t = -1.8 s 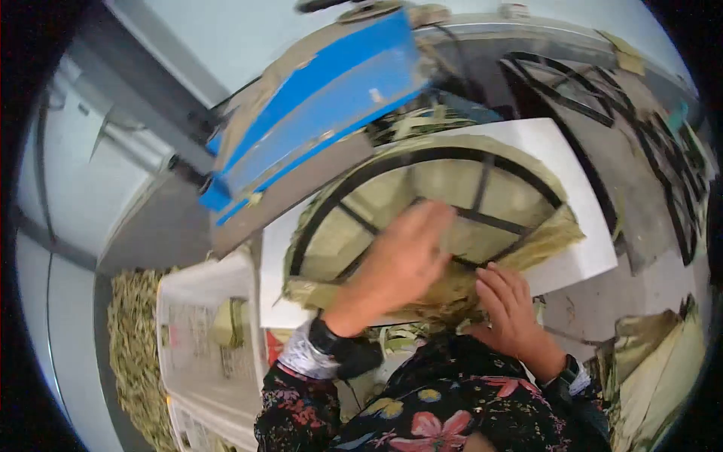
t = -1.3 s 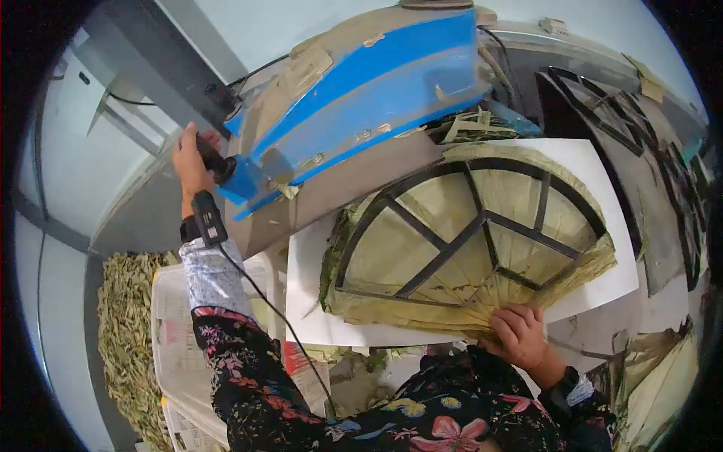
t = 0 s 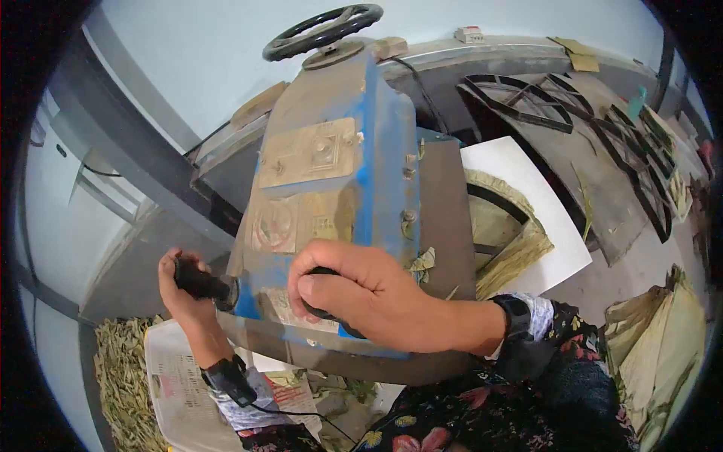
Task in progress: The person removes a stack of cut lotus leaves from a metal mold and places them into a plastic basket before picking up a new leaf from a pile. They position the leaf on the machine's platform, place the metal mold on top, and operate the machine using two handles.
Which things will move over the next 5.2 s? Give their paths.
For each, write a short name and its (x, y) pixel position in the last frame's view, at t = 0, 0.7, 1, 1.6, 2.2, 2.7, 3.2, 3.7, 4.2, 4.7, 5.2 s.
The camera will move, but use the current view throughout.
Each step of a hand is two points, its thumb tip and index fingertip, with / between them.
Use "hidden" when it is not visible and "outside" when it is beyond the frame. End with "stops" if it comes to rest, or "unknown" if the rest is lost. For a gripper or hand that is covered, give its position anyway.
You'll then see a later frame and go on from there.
blue press swing arm with two handles: (333, 203) (348, 202) (351, 202) (392, 194) (421, 182) (425, 185) (345, 210) (285, 186) (281, 150) stops
black fan-shaped metal mold: (497, 220) (497, 220) (497, 220) (497, 220) (497, 220) (497, 220) (497, 220) (497, 220) (497, 220) (497, 220) (394, 248)
lotus leaf trimmings: hidden hidden hidden hidden hidden hidden hidden (471, 298) (462, 289) (335, 429) hidden
left hand: (165, 259)/(178, 251) (191, 274)/(200, 263) (186, 274)/(196, 258) (275, 279)/(298, 249) (411, 267)/(419, 245) (412, 268)/(421, 248) (187, 311)/(174, 289) (248, 295)/(199, 276) (398, 331)/(393, 301) outside (363, 281)/(372, 251)
right hand: (305, 286)/(298, 297) (346, 292)/(338, 301) (353, 290)/(341, 293) (563, 159)/(538, 187) (576, 140)/(565, 162) (579, 141)/(564, 164) (449, 330)/(429, 266) (497, 202)/(515, 187) (501, 188)/(495, 182) (437, 380)/(415, 373) (424, 248)/(423, 232)

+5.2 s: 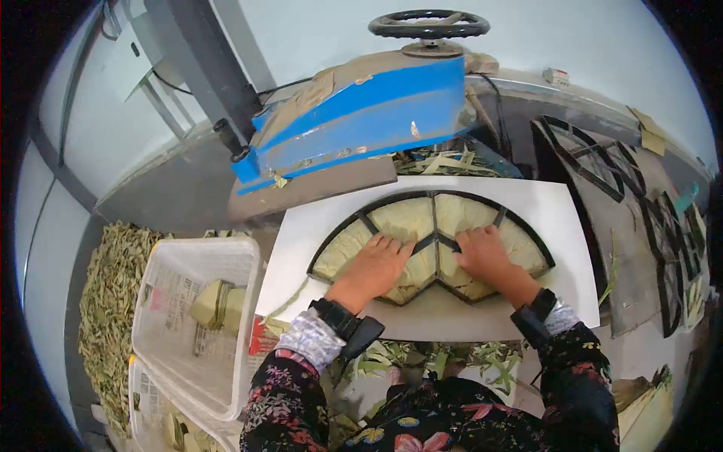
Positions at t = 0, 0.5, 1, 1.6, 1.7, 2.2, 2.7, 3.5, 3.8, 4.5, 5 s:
black fan-shaped metal mold: (434, 243) (432, 272) (522, 239) (618, 240) (623, 230) (629, 256) stops
stack of lotus leaves: (432, 249) (432, 249) (459, 279) (430, 274) (410, 271) (375, 288) (369, 314) (201, 329) stops
left hand: (397, 262)/(415, 238) (395, 304)/(420, 292) (496, 366)/(512, 334) (475, 324)/(491, 297) (441, 315)/(436, 278) (359, 362)/(335, 351) (324, 362)/(317, 346) (162, 349)/(158, 350) (226, 342)/(229, 331) outside outside
right hand: (459, 254)/(463, 239) (459, 294)/(467, 283) (584, 278)/(590, 271) (637, 283)/(645, 284) (636, 269)/(645, 262) (406, 243)/(399, 214) (373, 289)/(372, 269) (377, 293)/(373, 276) (344, 332)/(344, 316) outside unknown

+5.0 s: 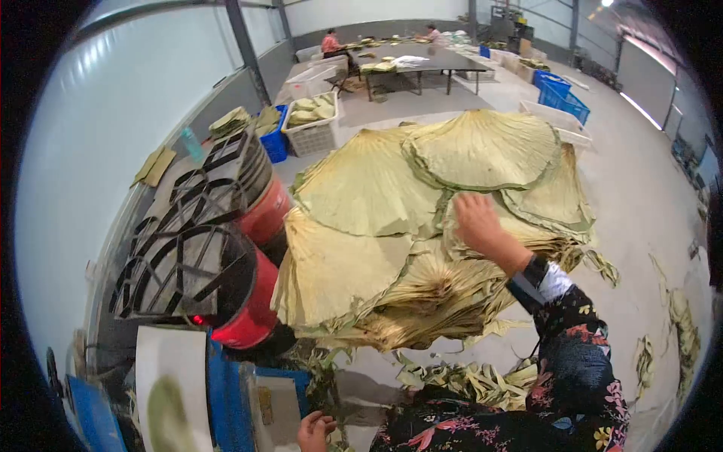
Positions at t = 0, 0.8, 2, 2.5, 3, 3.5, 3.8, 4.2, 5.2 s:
stack of lotus leaves: (483, 150) (488, 129) (315, 214) (140, 375) outside outside (167, 438) (135, 406) (131, 424)
left hand: (321, 417)/(321, 409) (353, 333)/(348, 330) (243, 318)/(243, 292) outside outside outside outside outside outside
right hand: (461, 223)/(457, 201) (489, 143)/(487, 140) (424, 334)/(386, 302) (234, 347)/(214, 346) (198, 415)/(193, 417) (207, 441)/(207, 428) (176, 392)/(172, 375) (156, 363)/(150, 360) (148, 370)/(143, 357)

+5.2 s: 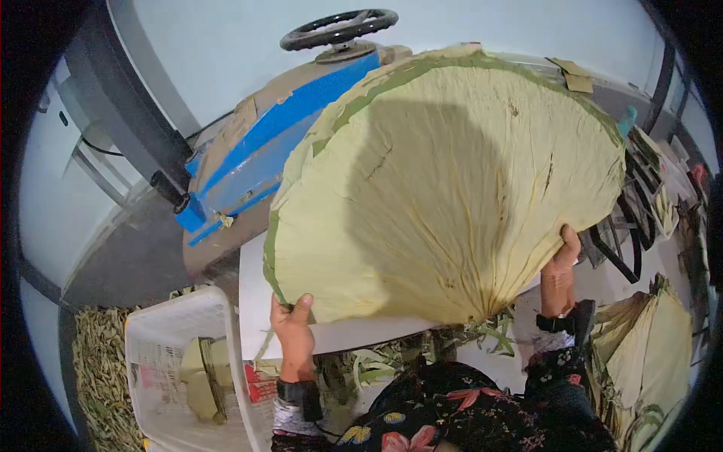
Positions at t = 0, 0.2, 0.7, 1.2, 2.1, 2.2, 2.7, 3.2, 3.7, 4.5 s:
black fan-shaped metal mold: (619, 232) (619, 232) (619, 232) (619, 232) (479, 209) (431, 231) (366, 250) (404, 230) (402, 230) (389, 241)
stack of lotus leaves: (446, 192) (439, 240) (396, 250) (413, 244) (374, 253) (371, 258) (360, 269) (408, 246) (413, 242) (372, 267)
left hand: (310, 297)/(293, 279) (301, 313)/(295, 297) (300, 295)/(279, 278) (426, 332)/(417, 302) (429, 330)/(416, 302) (426, 331)/(414, 303) (424, 336)/(414, 310) (426, 329)/(414, 300) (428, 330)/(418, 300) (397, 357)/(392, 342)
right hand: (565, 231)/(550, 203) (553, 252)/(539, 230) (481, 249)/(488, 243) (530, 236)/(539, 223) (545, 213)/(541, 198) (502, 220)/(498, 206) (415, 234)/(416, 228) (418, 233)/(415, 226) (421, 243)/(415, 231) (404, 325)/(405, 307)

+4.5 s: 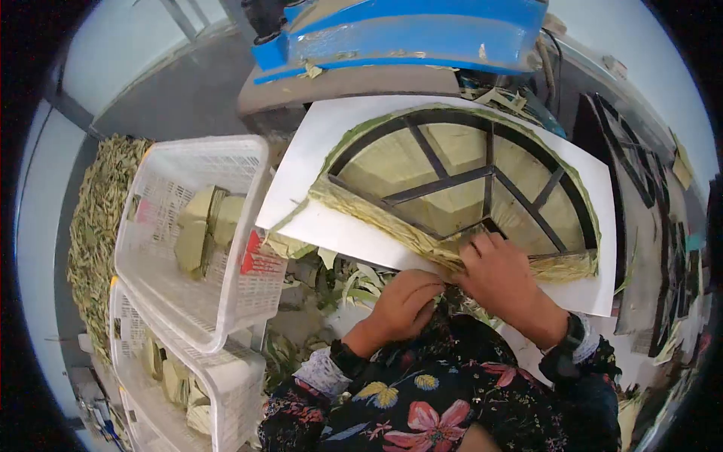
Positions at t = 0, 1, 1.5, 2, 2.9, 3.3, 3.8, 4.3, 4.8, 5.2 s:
stack of lotus leaves: (458, 194) (451, 197) (480, 196) (519, 206) (536, 210) (540, 215) (541, 213) (541, 213) (494, 197) (469, 196)
left hand: (430, 303)/(439, 285) (443, 267)/(453, 280) (457, 264)/(454, 281) (534, 271)/(557, 237) (531, 270)/(562, 234) (534, 264)/(564, 242) (537, 262)/(565, 237) (539, 257)/(566, 233) (454, 113)/(452, 70) outside/(255, 2)
right hand: (460, 274)/(471, 256) (479, 249)/(481, 246) (480, 278)/(482, 267) (543, 311)/(553, 298) (537, 295)/(556, 271) (539, 297)/(559, 272) (540, 300)/(557, 283) (545, 289)/(550, 277) (486, 291)/(507, 253) (472, 280)/(484, 258)

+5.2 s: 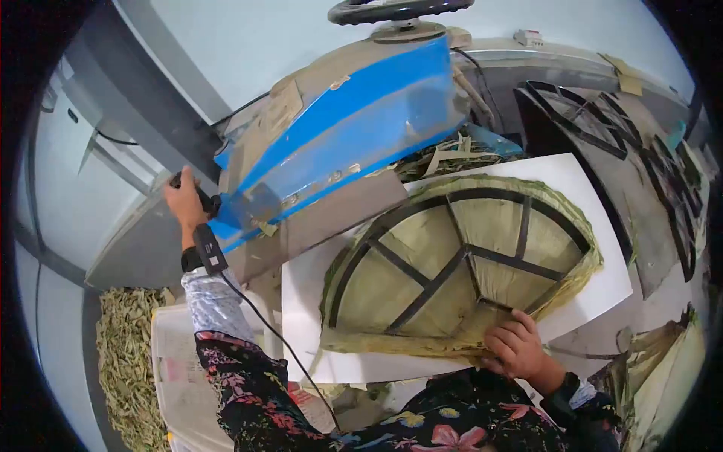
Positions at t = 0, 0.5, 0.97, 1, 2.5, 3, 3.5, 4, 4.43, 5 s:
blue press swing arm with two handles: (333, 130) (331, 156) (359, 186) (361, 189) (399, 202) (444, 204) (480, 193) (480, 196) (463, 195) (349, 185)
stack of lotus leaves: (458, 269) (463, 269) (537, 247) stops
left hand: (188, 167)/(182, 174) (185, 210)/(182, 209) (153, 240)/(165, 222) (154, 237)/(169, 220) (207, 271)/(223, 258) (340, 340)/(359, 284) (510, 346)/(490, 287) (513, 328)/(507, 290) (402, 343)/(388, 308) (350, 336)/(252, 316)
right hand: (487, 357)/(489, 338) (486, 361)/(489, 340) (336, 383)/(335, 295) (328, 377)/(322, 297) (476, 334)/(449, 352) (660, 255)/(623, 279) (667, 212)/(651, 235) (655, 207)/(641, 228) (657, 229)/(631, 233) (563, 225)/(582, 199)

